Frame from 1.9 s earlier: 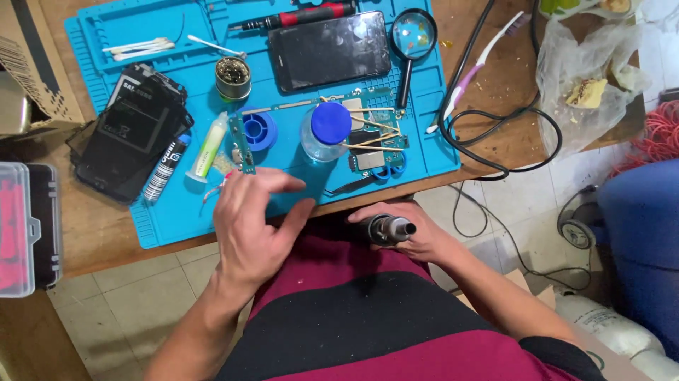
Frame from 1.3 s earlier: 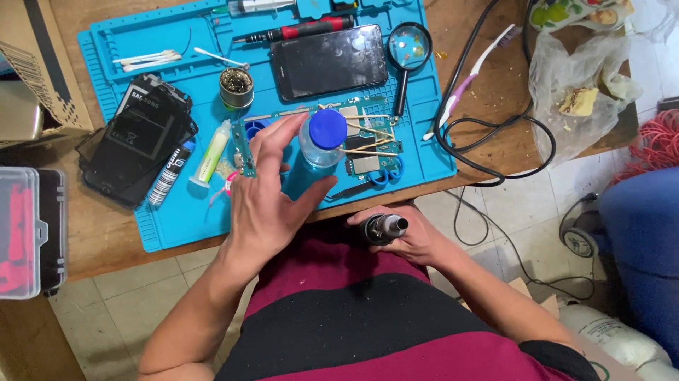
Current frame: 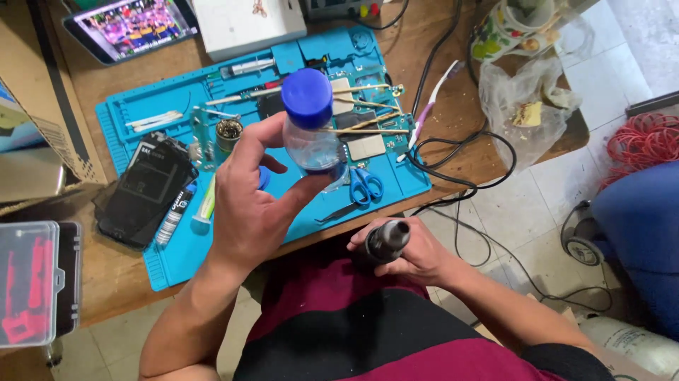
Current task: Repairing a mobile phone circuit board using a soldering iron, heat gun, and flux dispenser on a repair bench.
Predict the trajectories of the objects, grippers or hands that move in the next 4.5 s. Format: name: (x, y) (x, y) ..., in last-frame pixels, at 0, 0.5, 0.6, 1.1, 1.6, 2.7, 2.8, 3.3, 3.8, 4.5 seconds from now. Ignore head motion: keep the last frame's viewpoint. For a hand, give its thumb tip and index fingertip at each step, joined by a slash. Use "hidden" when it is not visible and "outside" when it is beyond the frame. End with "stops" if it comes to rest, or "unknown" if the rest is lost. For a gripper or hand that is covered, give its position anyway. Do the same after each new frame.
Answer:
blue-capped clear bottle with circuit board strapped on: (312, 125) (300, 104) (299, 103) (300, 109) (298, 113) (292, 178) stops
black heat gun with metal nozzle: (382, 242) (369, 221) (365, 220) (360, 218) (357, 218) (343, 243) stops
left hand: (328, 175)/(296, 121) (325, 172)/(278, 97) (325, 172)/(275, 96) (327, 173)/(278, 102) (325, 179)/(277, 112) (308, 212)/(279, 152) stops
right hand: (374, 274)/(355, 243) (376, 258)/(346, 232) (374, 259)/(344, 232) (369, 255)/(342, 231) (368, 256)/(340, 228) (351, 268)/(327, 242) stops

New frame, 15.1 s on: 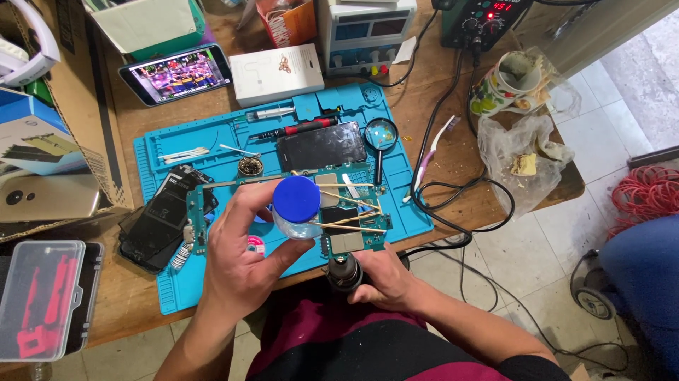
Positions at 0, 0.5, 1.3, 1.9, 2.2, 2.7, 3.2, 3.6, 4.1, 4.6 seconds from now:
blue-capped clear bottle with circuit board strapped on: (297, 211) (295, 211) (296, 212) (288, 199) (301, 195) (297, 191) (292, 184) stops
black heat gun with metal nozzle: (344, 274) (344, 274) (343, 274) (365, 279) (457, 225) (452, 195) (438, 178) (433, 173) stops
left hand: (309, 238)/(290, 188) (309, 239)/(288, 189) (309, 239)/(288, 189) (303, 232)/(281, 187) (308, 222)/(290, 180) (307, 219)/(286, 187) (302, 210)/(285, 174) (301, 210)/(284, 172) (303, 211)/(287, 174) (301, 209)/(291, 177)
right hand: (352, 302)/(342, 275) (352, 301)/(343, 274) (352, 301)/(345, 279) (372, 307)/(353, 279) (426, 259)/(397, 246) (440, 226)/(400, 216) (423, 208)/(390, 204) (416, 205)/(384, 203) stops

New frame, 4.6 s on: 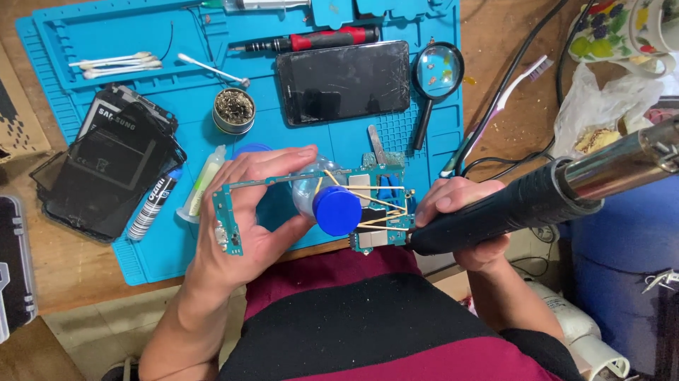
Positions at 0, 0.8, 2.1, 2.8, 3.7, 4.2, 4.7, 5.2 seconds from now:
blue-capped clear bottle with circuit board strapped on: (326, 201) (314, 199) (317, 184) stops
black heat gun with metal nozzle: (536, 197) (569, 245) (640, 240) outside outside outside outside outside
left hand: (322, 211)/(309, 159) (319, 212)/(302, 166) (473, 293)/(455, 262) (568, 243)/(544, 188) (464, 241)/(466, 211) unknown
right hand: (502, 246)/(436, 208) (514, 271)/(448, 226) (572, 280)/(494, 222) (588, 204)/(538, 162) (666, 12)/(612, 8) outside outside outside

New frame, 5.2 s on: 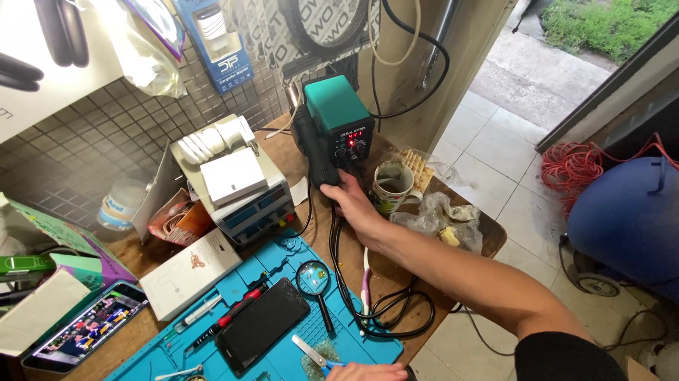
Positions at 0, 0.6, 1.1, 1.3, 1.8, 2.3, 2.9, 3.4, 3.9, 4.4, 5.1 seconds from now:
black heat gun with metal nozzle: (312, 143) (304, 170) stops
left hand: (386, 374)/(409, 368) outside outside outside outside outside outside outside outside outside outside
right hand: (324, 185)/(335, 173) (351, 316)/(341, 271) outside/(314, 339) outside/(286, 357) outside/(261, 379) outside outside outside outside outside outside

